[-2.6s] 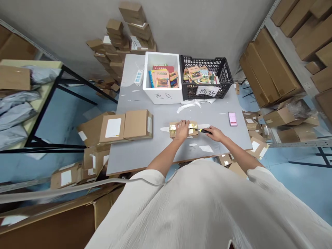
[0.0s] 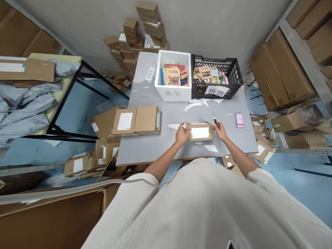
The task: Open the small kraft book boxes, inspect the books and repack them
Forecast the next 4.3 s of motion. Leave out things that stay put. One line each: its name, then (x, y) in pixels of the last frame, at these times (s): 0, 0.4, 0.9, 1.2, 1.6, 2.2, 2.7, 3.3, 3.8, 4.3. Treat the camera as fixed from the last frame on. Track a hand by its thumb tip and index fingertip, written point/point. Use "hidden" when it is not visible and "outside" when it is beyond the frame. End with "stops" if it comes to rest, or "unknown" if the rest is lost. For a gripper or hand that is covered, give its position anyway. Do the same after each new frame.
small kraft box with white label and tape: (199, 131) (198, 126) (196, 126) (196, 126) (196, 126) (196, 125) (198, 126) (198, 125) (197, 125) (195, 127)
black and yellow utility knife: (216, 122) (214, 122) (199, 125) (197, 124) (197, 124) (200, 123) (211, 122) (220, 123) (222, 126) (216, 126)
left hand: (188, 128)/(184, 123) (189, 133)/(191, 127) (190, 137)/(194, 129) (190, 137)/(194, 129) (190, 137)/(193, 129) (190, 136)/(194, 128) (190, 131)/(193, 127) (194, 131)/(196, 128) (201, 132)/(202, 124) (198, 134)/(201, 128)
right hand: (214, 124)/(214, 124) (212, 122)/(211, 121) (198, 126)/(198, 126) (197, 125)/(197, 126) (198, 124)/(197, 125) (202, 124)/(203, 125) (211, 123)/(212, 125) (222, 124)/(222, 127) (225, 127)/(223, 130) (219, 127)/(217, 127)

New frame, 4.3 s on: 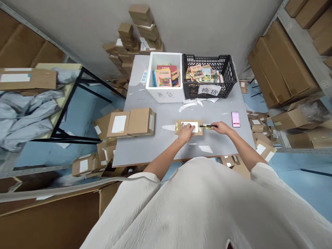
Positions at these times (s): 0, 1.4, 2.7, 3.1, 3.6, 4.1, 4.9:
black and yellow utility knife: (209, 126) (215, 132) (209, 130) (213, 129) (212, 129) (210, 130) (218, 124)
left hand: (192, 135)/(195, 128) (194, 133)/(196, 123) (193, 125)/(196, 119) (192, 126)/(196, 119) (196, 127)/(198, 119) stops
right hand: (213, 127)/(211, 128) (212, 132)/(215, 134) (211, 133)/(209, 128) (214, 131)/(211, 126) (214, 132)/(210, 127) (211, 133)/(209, 128) (219, 127)/(219, 120)

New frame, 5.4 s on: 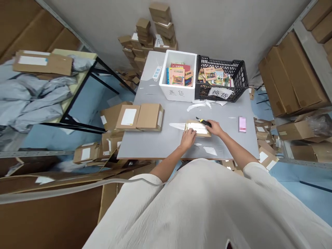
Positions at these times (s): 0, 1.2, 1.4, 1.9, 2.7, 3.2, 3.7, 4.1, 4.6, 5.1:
black and yellow utility knife: (205, 122) (213, 131) (209, 133) (215, 132) (215, 135) (212, 134) (211, 133) (213, 133) (216, 131) (224, 130)
left hand: (195, 135)/(197, 132) (197, 136)/(205, 125) (200, 136)/(203, 128) (200, 137)/(203, 130) (201, 136)/(204, 127) (197, 130)/(201, 122) (198, 127)/(201, 122) (198, 127)/(200, 122) (198, 128)/(199, 123) (195, 132)/(195, 125)
right hand: (206, 126)/(206, 122) (209, 127)/(211, 128) (206, 129)/(208, 131) (216, 133)/(214, 133) (215, 135)/(216, 138) (214, 137)/(211, 133) (212, 136)/(210, 131) (214, 136)/(212, 131) (218, 134)/(216, 128) (224, 134)/(224, 130)

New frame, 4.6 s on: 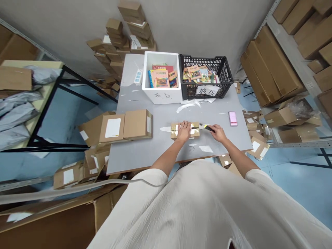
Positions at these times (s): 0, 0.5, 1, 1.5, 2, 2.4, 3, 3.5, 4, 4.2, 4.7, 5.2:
black and yellow utility knife: (209, 128) (216, 126) (217, 129) stops
left hand: (190, 128)/(191, 123) (188, 133)/(187, 125) (178, 138)/(178, 132) (179, 137)/(175, 130) (178, 137)/(173, 130) (179, 138)/(176, 130) (177, 137)/(178, 136) (180, 144)/(179, 124) stops
right hand: (211, 131)/(208, 126) (217, 130)/(217, 126) (216, 133)/(218, 131) (204, 129)/(203, 124) (198, 129)/(196, 123) (198, 119)/(200, 118) (196, 124)/(196, 123) (192, 130)/(195, 122) (200, 126)/(199, 118) (204, 128)/(201, 124) (194, 130)/(191, 128) (193, 131)/(193, 131)

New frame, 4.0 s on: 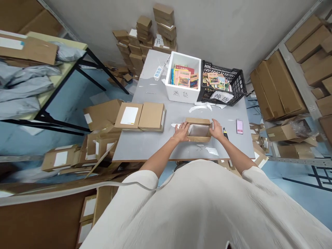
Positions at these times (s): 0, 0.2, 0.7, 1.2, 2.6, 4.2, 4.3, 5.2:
small pink book: hidden hidden hidden hidden hidden (210, 116) (217, 114) (215, 133)
translucent white wrapping sheet: (199, 130) (199, 130) (199, 130) (195, 130) (192, 130) (215, 113) (222, 112) (223, 131)
left hand: (189, 141)/(191, 123) (190, 141)/(191, 122) (190, 140)/(190, 122) (190, 141)/(190, 123) (189, 141)/(188, 134) (187, 140)/(186, 133) stops
right hand: (211, 128)/(211, 120) (214, 131)/(211, 127) (205, 131)/(202, 129) (203, 132)/(203, 132) (194, 136)/(194, 136) (218, 117)/(219, 117) (225, 115)/(226, 117) (217, 137)/(218, 137)

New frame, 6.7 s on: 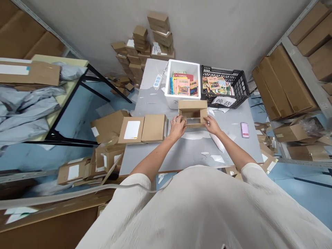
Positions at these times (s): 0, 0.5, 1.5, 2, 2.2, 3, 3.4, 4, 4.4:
small pink book: hidden hidden (219, 139) (218, 138) (218, 138) (218, 136) (214, 137) (214, 132) (218, 134)
translucent white wrapping sheet: (218, 141) (218, 141) (223, 139) (225, 137) (225, 137) (220, 138) (212, 141) (210, 139) (212, 138)
left hand: (185, 127)/(185, 123) (180, 129)/(183, 124) (211, 143)/(214, 139) (218, 147)/(219, 143) (217, 147)/(218, 143) (210, 147)/(210, 147) (205, 150)/(206, 148) (196, 145)/(197, 143) (203, 145)/(205, 142)
right hand: (204, 124)/(202, 118) (200, 126)/(198, 121) (229, 142)/(225, 135) (228, 141)/(225, 141) (228, 142)/(223, 136) (218, 143)/(214, 143) (213, 145)/(214, 142) (220, 139)/(218, 139) (218, 142)/(215, 140)

